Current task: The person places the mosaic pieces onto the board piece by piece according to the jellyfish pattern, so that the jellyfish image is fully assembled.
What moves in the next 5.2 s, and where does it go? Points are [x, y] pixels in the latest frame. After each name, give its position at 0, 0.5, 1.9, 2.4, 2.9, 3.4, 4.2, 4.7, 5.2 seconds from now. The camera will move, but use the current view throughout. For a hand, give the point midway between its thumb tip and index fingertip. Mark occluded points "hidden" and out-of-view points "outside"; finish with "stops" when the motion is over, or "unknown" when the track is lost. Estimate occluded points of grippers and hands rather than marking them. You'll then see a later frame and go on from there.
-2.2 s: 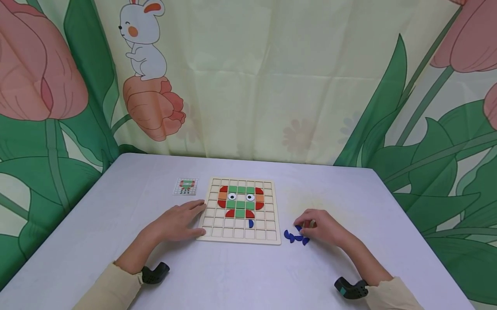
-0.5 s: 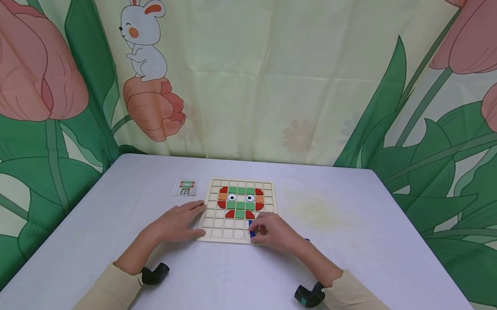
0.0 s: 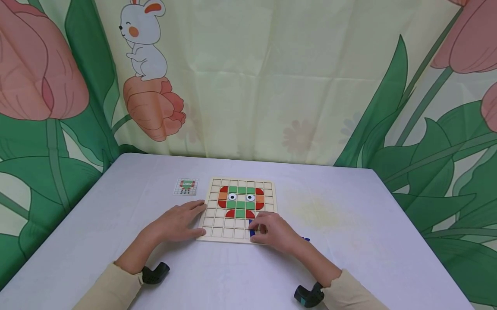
blue semicircle mosaic piece: hidden hidden [292, 237] [291, 234] [285, 229] [266, 224] [243, 221] stops
right hand: [250, 236] [253, 234] [291, 238] [291, 239] [285, 234] [266, 229] [243, 226] [242, 225] [266, 221]

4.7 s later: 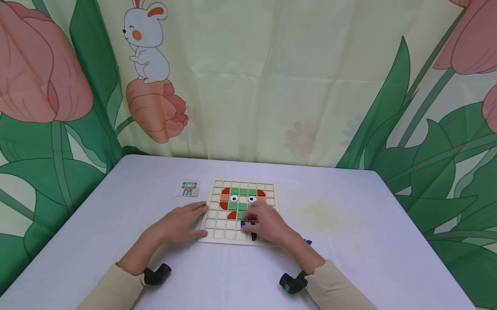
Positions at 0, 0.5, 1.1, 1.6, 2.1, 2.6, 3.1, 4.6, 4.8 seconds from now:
blue semicircle mosaic piece: [309, 242] [309, 242] [309, 242] [308, 243] [309, 253] [307, 251] [296, 244] [243, 233] [243, 234]
right hand: [244, 227] [268, 222] [301, 233] [307, 246] [310, 250] [308, 254] [298, 248] [243, 238] [244, 237]

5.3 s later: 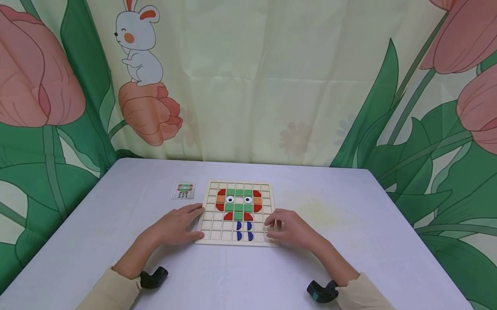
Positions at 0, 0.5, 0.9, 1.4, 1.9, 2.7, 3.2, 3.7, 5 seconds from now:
blue semicircle mosaic piece: [295, 238] [293, 238] [295, 235] [293, 234] [282, 228] [234, 222] [228, 225] stops
right hand: [268, 232] [296, 237] [298, 234] [295, 237] [282, 232] [234, 227] [231, 226] [269, 226] [288, 237]

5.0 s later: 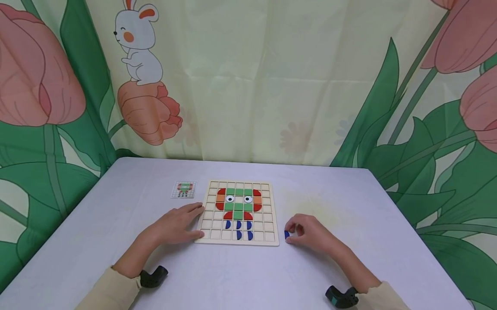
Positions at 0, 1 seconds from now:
blue semicircle mosaic piece: [287, 234] [242, 232]
right hand: [288, 237] [245, 236]

